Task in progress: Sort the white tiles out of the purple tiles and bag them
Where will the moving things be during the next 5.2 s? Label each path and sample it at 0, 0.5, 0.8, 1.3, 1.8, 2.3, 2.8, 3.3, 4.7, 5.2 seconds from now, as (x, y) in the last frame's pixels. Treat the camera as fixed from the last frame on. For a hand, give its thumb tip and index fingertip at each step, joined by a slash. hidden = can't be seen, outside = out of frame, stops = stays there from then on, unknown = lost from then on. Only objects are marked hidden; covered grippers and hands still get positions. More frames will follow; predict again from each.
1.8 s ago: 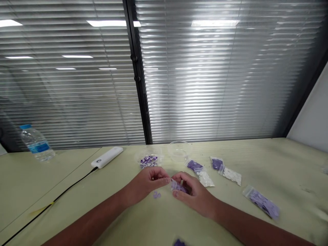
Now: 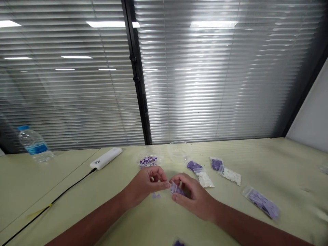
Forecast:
clear zip bag of light purple tiles: (177, 189) (177, 189) (177, 188) (176, 200) (175, 200) (176, 192) (177, 191) (176, 189) (174, 185) (174, 185)
left hand: (172, 185)/(167, 184) (171, 184)/(172, 186) (158, 192)/(160, 191) (156, 196)/(156, 194) (155, 193)/(156, 193) (159, 203)/(161, 194) (161, 201)/(160, 198) (170, 186)/(166, 187) (164, 196)/(163, 199) (164, 190)/(160, 195)
right hand: (173, 197)/(171, 186) (173, 197)/(172, 187) (173, 195)/(171, 184) (171, 214)/(167, 194) (170, 212)/(165, 198) (172, 200)/(169, 191) (172, 198)/(170, 190) (172, 195)/(171, 189) (174, 186)/(172, 188) (174, 186)/(172, 188)

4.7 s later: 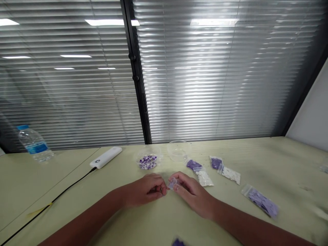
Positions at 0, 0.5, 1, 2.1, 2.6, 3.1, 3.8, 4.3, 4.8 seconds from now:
left hand: (164, 195)/(163, 198) (164, 189)/(159, 194) (162, 195)/(157, 194) (172, 184)/(167, 187) (165, 185)/(163, 189) (160, 196)/(159, 197) (159, 195)/(160, 195) (167, 182)/(162, 189) (167, 176)/(168, 177)

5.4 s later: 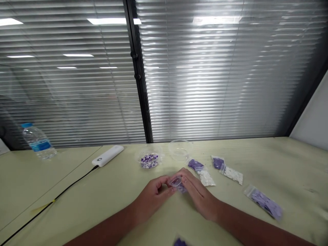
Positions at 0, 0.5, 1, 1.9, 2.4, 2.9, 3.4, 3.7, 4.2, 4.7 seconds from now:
clear zip bag of light purple tiles: (178, 184) (173, 184) (172, 183) (174, 184) (176, 181) (177, 180) (173, 207) (174, 214) (175, 194) (175, 183)
left hand: (178, 188)/(175, 192) (171, 177)/(167, 184) (170, 177)/(172, 179) (176, 185)/(175, 180) (178, 189)/(173, 196) (175, 185)/(172, 195) (174, 190)/(167, 199) (174, 198)/(170, 203) (173, 181)/(168, 195) (176, 187)/(172, 201)
right hand: (184, 177)/(171, 183) (180, 180)/(176, 172) (179, 182)/(173, 174) (179, 181)/(177, 180) (182, 173)/(183, 182) (184, 173)/(184, 181) (179, 191)/(182, 197) (180, 200)/(184, 202) (181, 180)/(184, 188) (183, 173)/(186, 182)

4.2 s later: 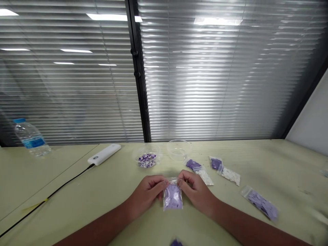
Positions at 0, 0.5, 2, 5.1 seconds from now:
clear zip bag of light purple tiles: (173, 195) (173, 183) (175, 181) (171, 185)
left hand: (170, 181)/(165, 195) (174, 188)/(169, 201) (172, 183)/(167, 194) unknown
right hand: (179, 180)/(181, 188) (181, 173)/(183, 183) (173, 193)/(178, 199) (174, 187)/(180, 192)

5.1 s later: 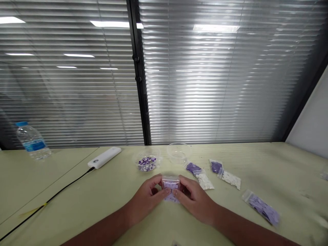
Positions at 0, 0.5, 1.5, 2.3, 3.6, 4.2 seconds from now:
clear zip bag of light purple tiles: (171, 189) (171, 193) (170, 204) (171, 199) (170, 211) (168, 207)
right hand: (174, 191)/(180, 196) (174, 189)/(181, 196) (174, 192)/(179, 199) (179, 186)/(184, 195) (176, 195)/(184, 203) (175, 192)/(184, 200)

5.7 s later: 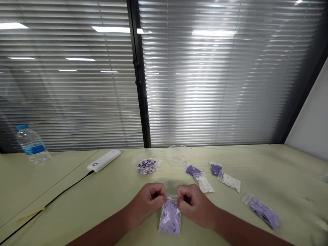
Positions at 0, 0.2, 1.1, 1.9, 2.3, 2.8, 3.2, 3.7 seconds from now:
clear zip bag of light purple tiles: (170, 217) (172, 215) (171, 217) (175, 224) stops
left hand: (165, 199)/(161, 203) (164, 201)/(162, 204) (165, 202)/(162, 204) (167, 209)/(163, 211) (168, 209)/(164, 211) (165, 209)/(164, 212) stops
right hand: (182, 204)/(185, 207) (182, 205)/(185, 207) (183, 206)/(185, 207) (183, 209)/(185, 210) (183, 209)/(185, 210) (184, 208)/(186, 208) (182, 211)/(184, 211) (183, 208)/(185, 208)

